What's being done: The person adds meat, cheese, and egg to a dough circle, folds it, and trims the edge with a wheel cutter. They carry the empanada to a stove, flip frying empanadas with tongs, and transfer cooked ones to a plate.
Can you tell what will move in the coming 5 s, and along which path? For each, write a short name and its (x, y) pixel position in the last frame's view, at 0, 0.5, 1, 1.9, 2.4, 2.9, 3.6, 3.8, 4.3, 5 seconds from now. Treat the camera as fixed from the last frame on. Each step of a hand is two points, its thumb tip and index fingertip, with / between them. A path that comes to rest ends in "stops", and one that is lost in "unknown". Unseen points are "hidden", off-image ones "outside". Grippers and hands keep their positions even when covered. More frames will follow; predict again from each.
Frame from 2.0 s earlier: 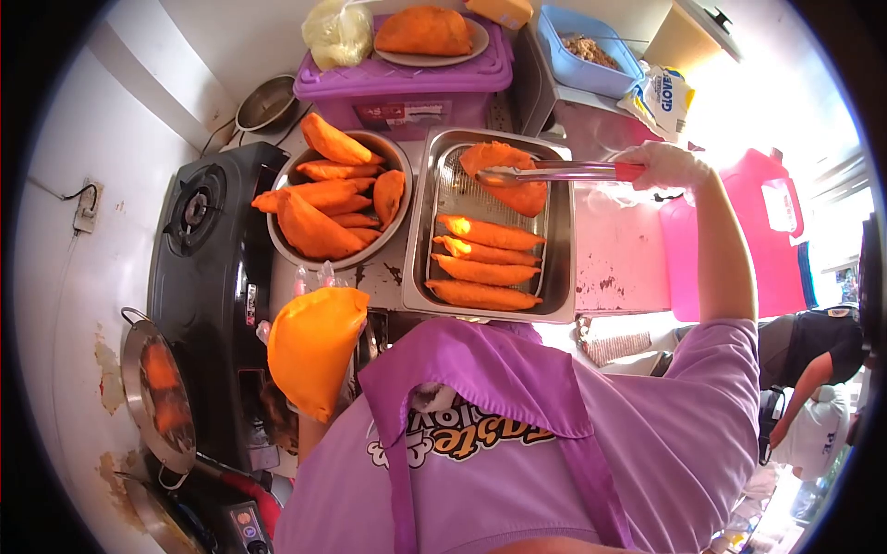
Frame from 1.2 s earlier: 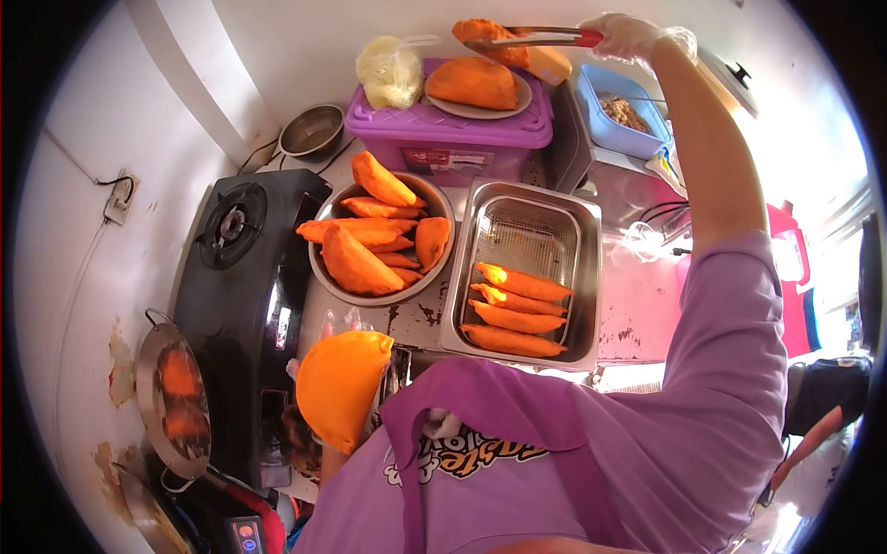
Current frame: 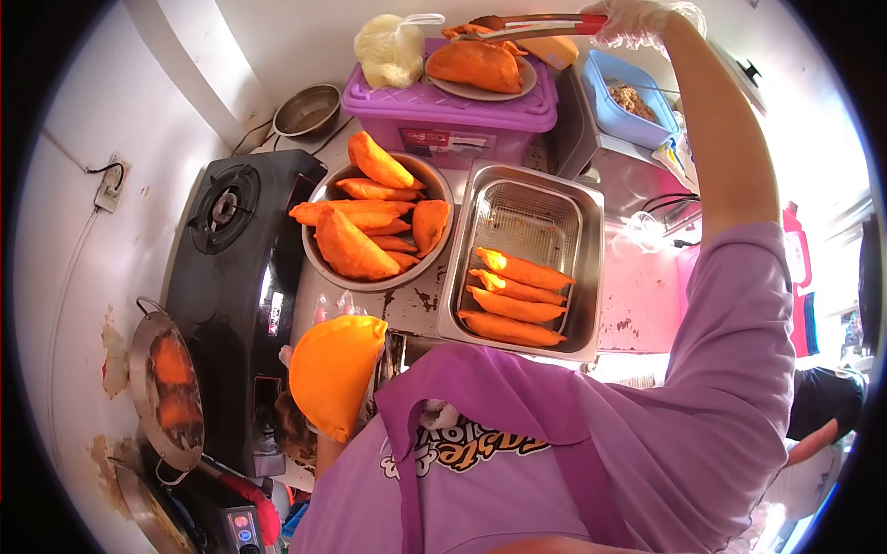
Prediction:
metal tongs with red grips: (543, 25) (546, 26) (556, 23) (436, 137) (203, 363) (174, 393) (160, 373) (154, 363) (131, 352) (174, 395)
uncooked yellow-orange empanada: (334, 371) (336, 370) (338, 368) (335, 438) (325, 529) (285, 553) (282, 548) (288, 553) outside (309, 553)
fried orange empanada: (485, 36) (502, 43) hidden hidden hidden hidden hidden hidden hidden hidden
right hand: (606, 42)/(595, 39) (621, 43)/(606, 28) (627, 47)/(610, 31) (566, 163)/(532, 101) (225, 370)/(206, 330) (201, 389)/(180, 367) (177, 355)/(174, 346) (169, 344)/(174, 337) (136, 331)/(146, 316) (180, 367)/(186, 349)

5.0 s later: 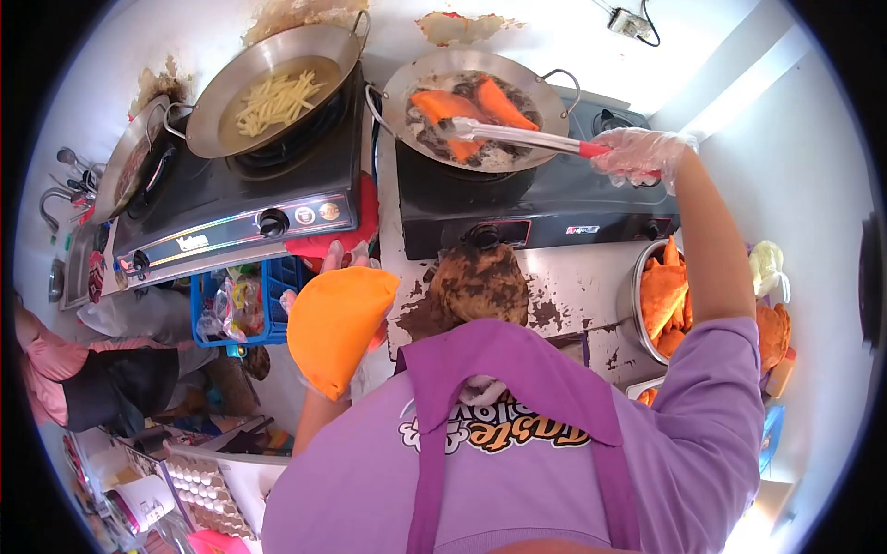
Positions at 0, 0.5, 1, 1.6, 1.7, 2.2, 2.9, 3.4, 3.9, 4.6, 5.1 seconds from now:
metal tongs with red grips: (534, 138) (550, 135) (556, 122) (544, 154) (536, 159) (553, 142) (703, 253) (734, 416) (663, 476) (670, 461) (691, 467)
uncooked yellow-orange empanada: (337, 324) (339, 321) (341, 317) (338, 316) (336, 316) (337, 318) (417, 270) (447, 268) (511, 273) (525, 277) (525, 280)
fried orange empanada: (659, 424) (659, 424) (659, 424) (659, 424) (659, 424) (659, 424) (659, 424) (659, 424) (659, 424) (670, 425) (693, 426)
right hand: (595, 165)/(597, 165) (599, 168)/(606, 146) (615, 166)/(611, 133) (616, 198)/(609, 161) (612, 201)/(602, 164) (620, 197)/(620, 154) (721, 329)/(697, 331) (711, 468)/(711, 457) (650, 527)/(670, 504) (663, 511)/(678, 493) (675, 517)/(679, 505)

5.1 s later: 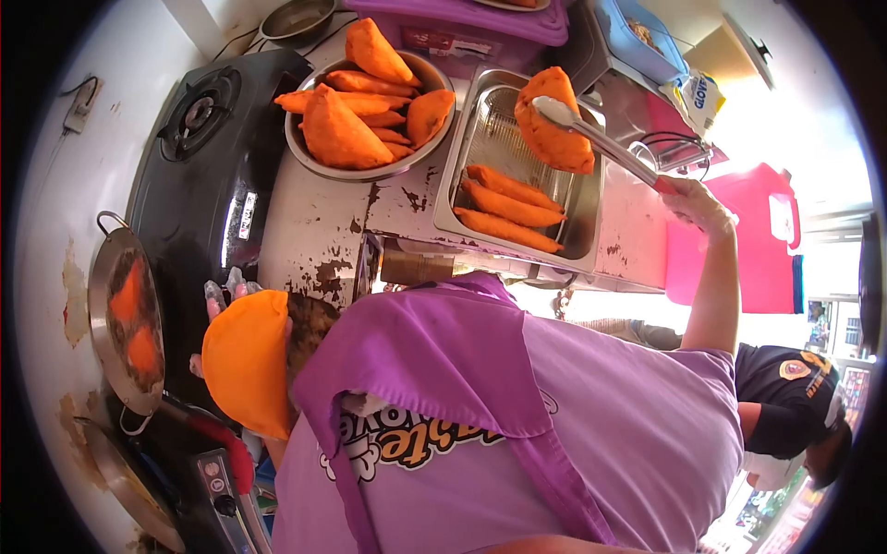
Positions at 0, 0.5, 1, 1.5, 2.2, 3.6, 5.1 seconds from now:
metal tongs with red grips: (610, 147) (579, 101) (400, 81) (306, 489) outside outside (108, 262)
uncooked yellow-orange empanada: (248, 360) (259, 383) (318, 482) outside (596, 542) (604, 534) (343, 534)
fried orange empanada: (553, 122) (508, 79) (327, 86) (270, 484) outside outside hidden
left hand: (192, 357)/(212, 296) (199, 388)/(215, 317) (274, 505)/(253, 452) outside (615, 549)/outside (624, 535)/(603, 550) outside/(293, 533)
right hand: (665, 202)/(653, 184) (651, 159)/(628, 133) (518, 110)/(490, 97) (391, 457)/(388, 451) outside outside (142, 224)/(141, 200)

